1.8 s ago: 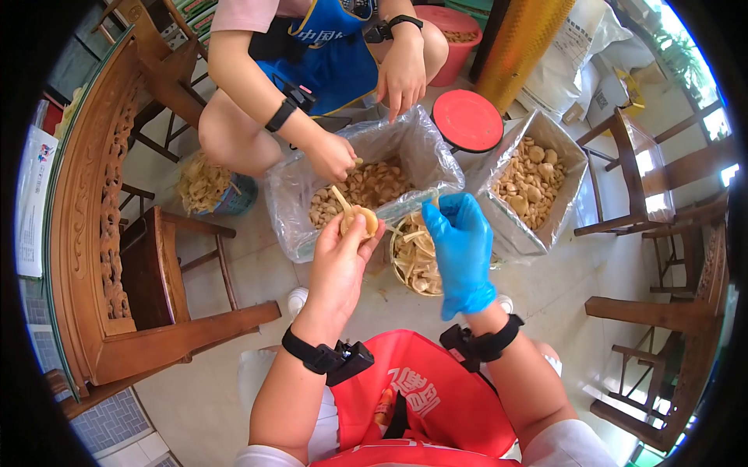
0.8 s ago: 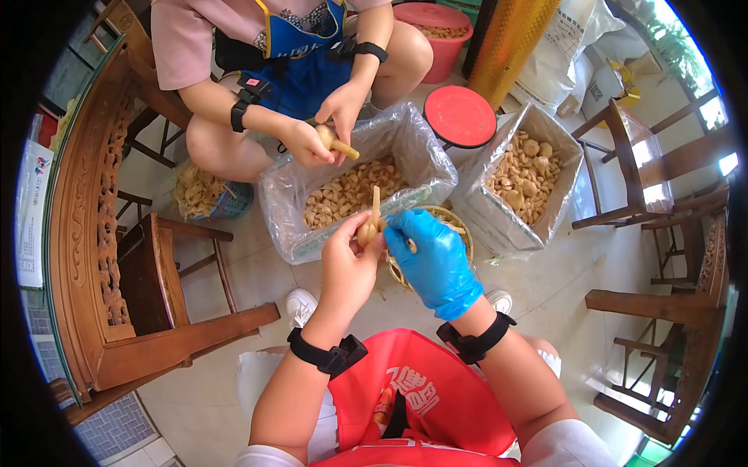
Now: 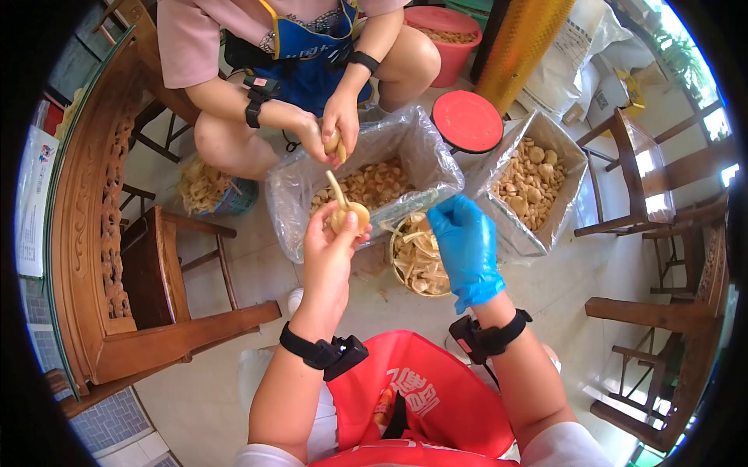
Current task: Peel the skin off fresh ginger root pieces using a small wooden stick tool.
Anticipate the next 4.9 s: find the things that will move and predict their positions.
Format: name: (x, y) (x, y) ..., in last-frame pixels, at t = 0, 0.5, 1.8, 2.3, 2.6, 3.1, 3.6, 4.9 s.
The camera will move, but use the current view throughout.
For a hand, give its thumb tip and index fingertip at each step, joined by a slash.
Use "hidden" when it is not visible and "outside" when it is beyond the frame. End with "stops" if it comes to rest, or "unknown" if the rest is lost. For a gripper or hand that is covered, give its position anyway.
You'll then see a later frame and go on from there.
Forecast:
pickled garlic bulb with long thin stem: (349, 216) (379, 230) (371, 231) (373, 239) (377, 248) (370, 231) (386, 225) (390, 232)
left hand: (348, 214)/(346, 202) (391, 234)/(389, 212) (388, 230)/(388, 217) (393, 231)/(395, 233) (403, 246)/(401, 251) (383, 230)/(376, 221) (399, 239)/(391, 217) (394, 230)/(391, 218)
right hand: (438, 212)/(441, 205) (395, 232)/(395, 214) (454, 191)/(448, 199) (417, 211)/(416, 217) (450, 195)/(449, 200) (415, 210)/(416, 200) (400, 225)/(398, 209) (404, 229)/(405, 212)

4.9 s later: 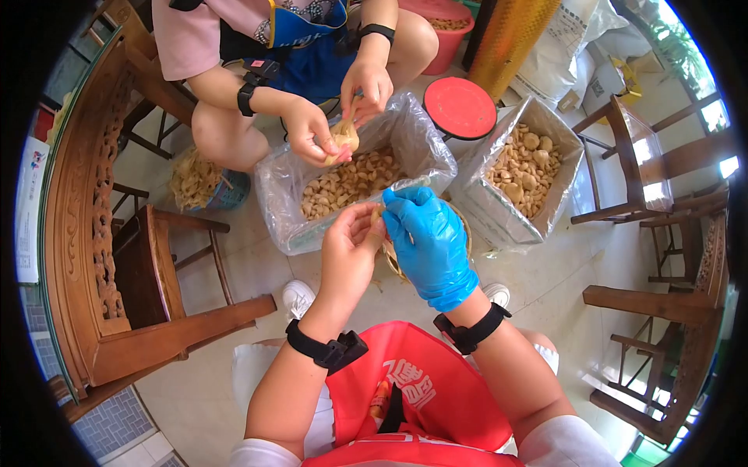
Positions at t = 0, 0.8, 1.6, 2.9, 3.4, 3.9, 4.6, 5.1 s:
pickled garlic bulb with long thin stem: (378, 221) (382, 225) (368, 226) (363, 220) (375, 225) (375, 219) (372, 220) (377, 240)
peeled garlic clove: hidden hidden hidden hidden hidden (404, 214) (427, 193) (401, 213)
left hand: (382, 219)/(379, 206) (382, 216)/(386, 212) (389, 224)/(386, 205) (369, 213)/(368, 205) (387, 219)/(387, 211) (379, 213)/(378, 203) (377, 216)/(377, 205) (407, 232)/(395, 224)
right hand: (392, 217)/(392, 200) (398, 223)/(405, 220) (392, 213)/(396, 203) (419, 189)/(410, 190) (397, 212)/(394, 217) (417, 196)/(405, 206) (443, 176)/(431, 182) (412, 198)/(405, 198)

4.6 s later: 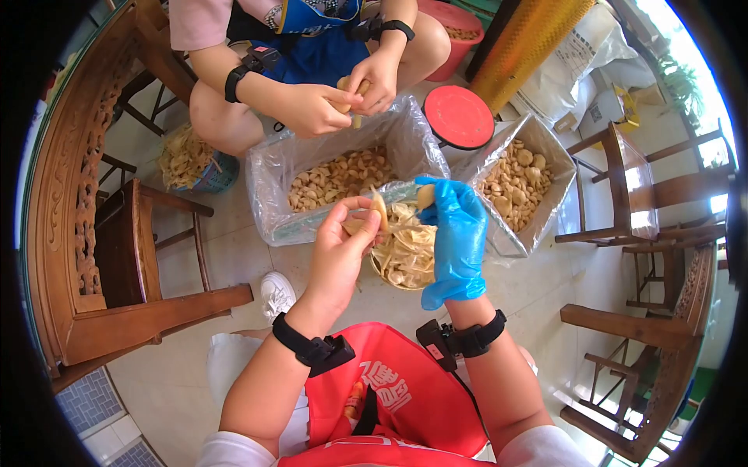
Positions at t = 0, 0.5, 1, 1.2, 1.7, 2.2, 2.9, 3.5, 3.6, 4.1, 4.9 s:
pickled garlic bulb with long thin stem: (367, 217) (369, 239) (365, 240) (358, 233) (368, 235) (379, 231) hidden hidden hidden (373, 215) (379, 209)
peeled garlic clove: (425, 196) (396, 213) (435, 218) hidden hidden hidden hidden hidden hidden hidden hidden
left hand: (373, 214)/(373, 203) (401, 234)/(389, 225) (389, 240)/(384, 221) (383, 230)/(374, 212) (388, 239)/(365, 213) (393, 240)/(378, 214) (389, 240)/(385, 240) (361, 202)/(370, 207) (362, 205)/(371, 209) (370, 213)/(371, 199) (376, 214)/(377, 201)
right hand: (444, 181)/(430, 185) (410, 200)/(401, 199) (449, 194)/(447, 201) (425, 184)/(423, 174) (386, 212)/(385, 215) (397, 213)/(393, 215) (399, 212)/(402, 212) (382, 210)/(385, 187) (368, 235)/(369, 217) (390, 218)/(391, 207) (387, 220)/(397, 208)

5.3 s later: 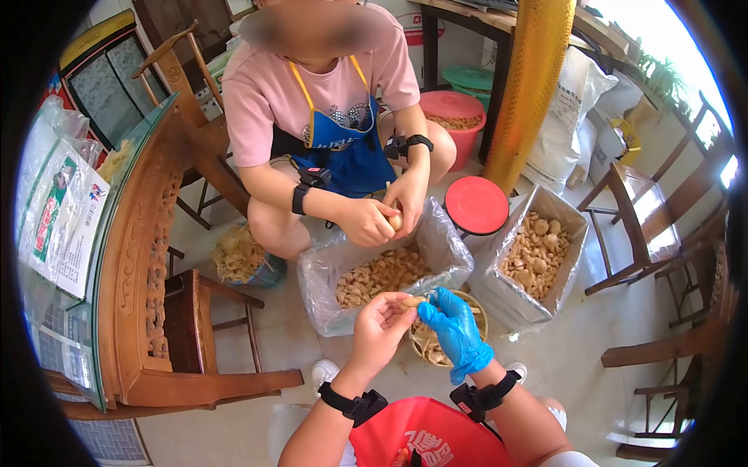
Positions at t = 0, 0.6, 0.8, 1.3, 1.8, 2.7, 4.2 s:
pickled garlic bulb with long thin stem: (413, 301) (409, 301) (406, 305) (413, 313) (416, 313) (420, 312) (421, 322)
left hand: (416, 311)/(412, 297) (409, 312)/(406, 296) (408, 315)/(405, 300) (419, 323)/(413, 314) (423, 322)/(418, 314) (417, 312)/(419, 324) (419, 321)/(420, 322)

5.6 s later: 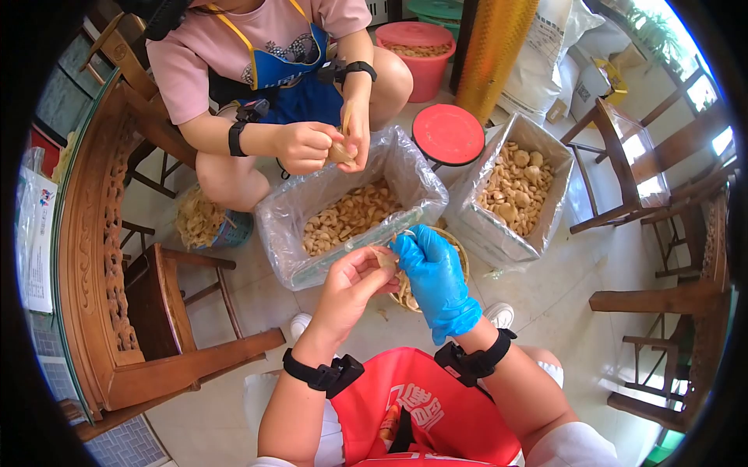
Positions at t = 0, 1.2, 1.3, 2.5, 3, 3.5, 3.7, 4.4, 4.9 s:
whole pickled garlic bulb with thick stem: (505, 212) (505, 212) (505, 212) (505, 212) (510, 196) (400, 176) (380, 207) (330, 232) (293, 323)
left hand: (390, 268)/(395, 258) (342, 269)/(324, 248) (366, 288)/(352, 264) (356, 321)/(352, 293) (362, 325)/(359, 298) (366, 316)/(359, 295) (359, 312)/(351, 295) (337, 306)/(320, 286) (358, 279)/(342, 254)
right hand: (401, 243)/(400, 249) (424, 279)/(432, 273) (430, 281)/(433, 280) (517, 214)/(527, 195) (515, 186)/(515, 191) (433, 138)/(424, 149) (400, 176)/(399, 181) (381, 174)/(385, 186) (360, 259)/(362, 253)

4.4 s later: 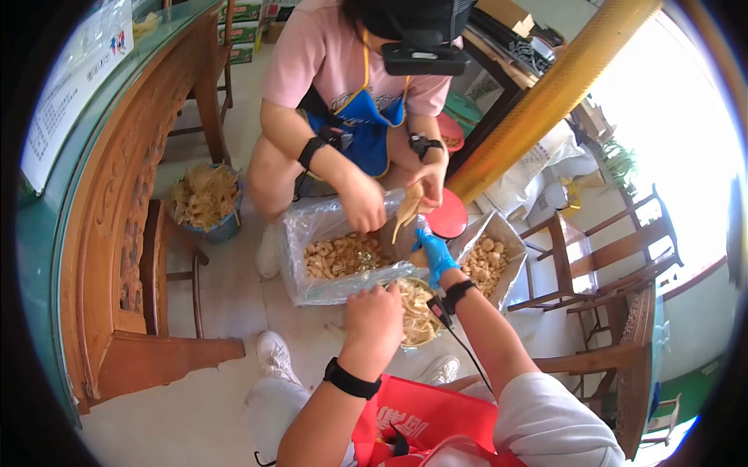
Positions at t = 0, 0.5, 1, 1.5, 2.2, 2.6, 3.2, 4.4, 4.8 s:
whole pickled garlic bulb with thick stem: (420, 256) (477, 290) (472, 297) (461, 293) (426, 279) (420, 267) (471, 271) (468, 283) (467, 281)
left hand: (400, 312)/(389, 295) (432, 291)/(427, 272) (433, 287)/(429, 276) (446, 289)/(441, 282) (445, 285)/(440, 273) (427, 256)/(425, 248) (449, 268)/(447, 255) (431, 287)/(431, 276) (433, 280)/(431, 275)
right hand: (417, 228)/(413, 238) (430, 279)/(427, 277) (444, 271)/(436, 273) (439, 274)/(433, 280) (445, 269)/(435, 276) (476, 261)/(462, 262) (450, 276)/(447, 264) (443, 281)/(437, 285) (442, 277)/(437, 283)

